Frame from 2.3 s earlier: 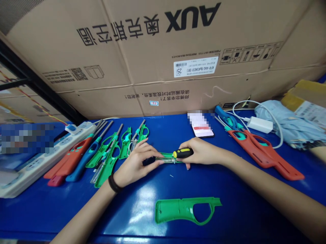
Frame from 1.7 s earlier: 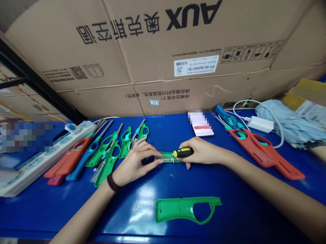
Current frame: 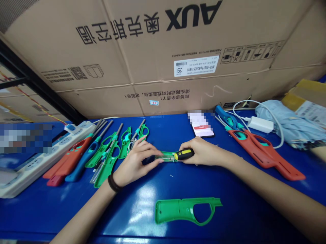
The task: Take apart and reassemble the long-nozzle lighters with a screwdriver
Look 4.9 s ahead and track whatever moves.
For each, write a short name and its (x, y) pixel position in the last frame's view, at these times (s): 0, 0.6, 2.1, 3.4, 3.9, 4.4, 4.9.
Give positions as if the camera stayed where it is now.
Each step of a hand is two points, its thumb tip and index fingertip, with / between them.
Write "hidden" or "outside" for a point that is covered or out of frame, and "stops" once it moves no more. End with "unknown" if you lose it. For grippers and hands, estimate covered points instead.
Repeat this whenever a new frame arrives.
left hand: (162, 160)/(165, 156) (162, 160)/(166, 156) (162, 159)/(167, 154) (162, 158)/(165, 153) (162, 163)/(165, 148) (162, 159)/(168, 154) (163, 165)/(172, 164)
right hand: (185, 161)/(181, 159) (182, 161)/(180, 159) (179, 159)/(179, 159) (178, 156)/(177, 153) (179, 157)/(177, 153) (178, 159)/(177, 155) (178, 160)/(177, 156)

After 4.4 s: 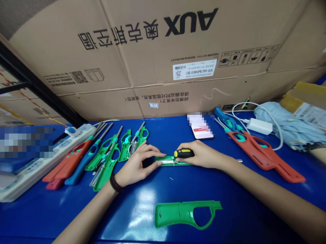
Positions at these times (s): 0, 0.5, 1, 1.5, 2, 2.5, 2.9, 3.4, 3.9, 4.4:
black and yellow screwdriver: (186, 153) (185, 154) (201, 159) (213, 214) (216, 194) (198, 140) (203, 142) (202, 148) (198, 154) (195, 157)
green lighter casing half: (186, 213) (186, 213) (186, 213) (186, 211) (180, 191) (170, 155) (177, 158) (179, 159) (176, 160) (176, 161)
left hand: (161, 161)/(168, 156) (163, 167)/(172, 166) (165, 169)/(172, 166) (163, 167)/(171, 162) (172, 200)/(180, 179) (164, 167)/(164, 154) (169, 167)/(170, 156) (171, 168)/(173, 155) (172, 167)/(174, 158) (159, 169)/(163, 154)
right hand: (178, 161)/(176, 157) (178, 162)/(176, 158) (200, 158)/(189, 156) (204, 237)/(195, 199) (204, 192)/(193, 185) (185, 144)/(187, 146) (190, 145)/(192, 146) (190, 153)/(194, 153) (188, 169)/(184, 154) (187, 169)/(184, 156)

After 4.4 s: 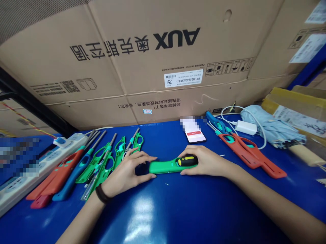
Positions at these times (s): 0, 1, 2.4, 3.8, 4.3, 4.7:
black and yellow screwdriver: (190, 161) (190, 161) (199, 155) (192, 156) (197, 154) (201, 147)
left hand: (155, 176)/(159, 160) (157, 175)/(159, 163) (172, 171)/(173, 158) (151, 171)/(159, 161) (156, 169)/(161, 160) (155, 166)/(161, 162)
right hand: (182, 174)/(179, 160) (181, 172)/(178, 161) (191, 168)/(200, 163) (188, 171)/(189, 167) (189, 165)/(196, 164) (191, 153)/(201, 154)

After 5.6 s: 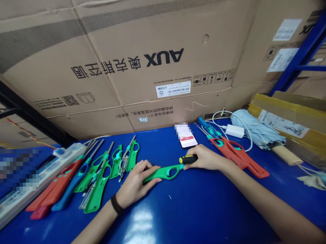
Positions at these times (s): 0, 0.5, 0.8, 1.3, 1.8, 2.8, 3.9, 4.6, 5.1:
black and yellow screwdriver: (190, 159) (190, 167) (191, 164) (191, 166) (190, 168) (193, 168) (197, 165) stops
green long-nozzle lighter body: (168, 173) (166, 174) (162, 170) (164, 175) (165, 175) (165, 177) (168, 176) (168, 179) (168, 181)
green lighter casing half: (162, 174) (160, 175) (157, 171) (159, 176) (159, 176) (160, 178) (161, 177) (162, 181) (162, 183)
left hand: (160, 179)/(162, 168) (157, 179)/(161, 170) (151, 176)/(155, 167) (153, 182)/(156, 171) (153, 181)/(157, 171) (155, 184)/(158, 173) (155, 184)/(157, 171) (156, 188)/(159, 175) (157, 190)/(160, 178)
right hand: (184, 171)/(190, 167) (184, 173)/(182, 172) (182, 169)/(185, 169) (185, 173)/(187, 173) (185, 173)/(181, 172) (184, 178)/(185, 173) (188, 176)/(187, 171) (189, 176)/(191, 180) (189, 176)/(192, 181)

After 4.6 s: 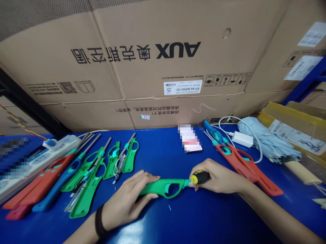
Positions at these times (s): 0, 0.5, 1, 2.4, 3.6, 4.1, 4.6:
black and yellow screwdriver: (202, 178) (203, 177) (198, 179) (211, 167) (202, 163) (210, 153) (205, 162)
green long-nozzle lighter body: (169, 187) (170, 189) (168, 180) (177, 180) (164, 190) (169, 160) (172, 184)
green lighter casing half: (162, 188) (162, 191) (163, 182) (171, 185) (154, 204) (164, 163) (166, 184)
left hand: (154, 196)/(160, 181) (156, 199)/(161, 185) (160, 189)/(161, 181) (183, 182)/(183, 192) (178, 179)/(176, 183) (163, 167)/(165, 162) (157, 164)/(158, 166)
right hand: (193, 186)/(195, 191) (193, 186)/(197, 192) (197, 176)/(184, 177) (187, 168)/(190, 180) (180, 166)/(184, 173) (193, 153)/(195, 165) (188, 164)/(195, 169)

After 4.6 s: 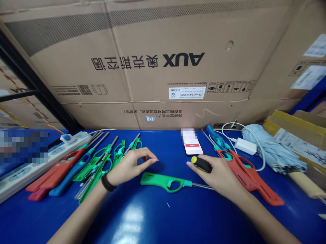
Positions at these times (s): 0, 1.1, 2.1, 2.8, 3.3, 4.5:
black and yellow screwdriver: (203, 165) (200, 175) (202, 177) (202, 176) (201, 178) (159, 153)
green long-nozzle lighter body: (171, 183) (179, 179) (179, 182) (179, 181) (179, 182) (178, 184)
green lighter casing half: (165, 183) (174, 179) (174, 182) (174, 181) (174, 182) (174, 184)
left hand: (158, 163)/(159, 166) (161, 170)/(163, 170) (156, 179)/(156, 180) (156, 177)/(156, 180) (157, 187)/(160, 177) (159, 198)/(157, 181)
right hand: (187, 165)/(193, 171) (193, 184)/(191, 180) (194, 186)/(192, 181) (194, 186)/(191, 180) (193, 188)/(189, 180) (153, 152)/(156, 144)

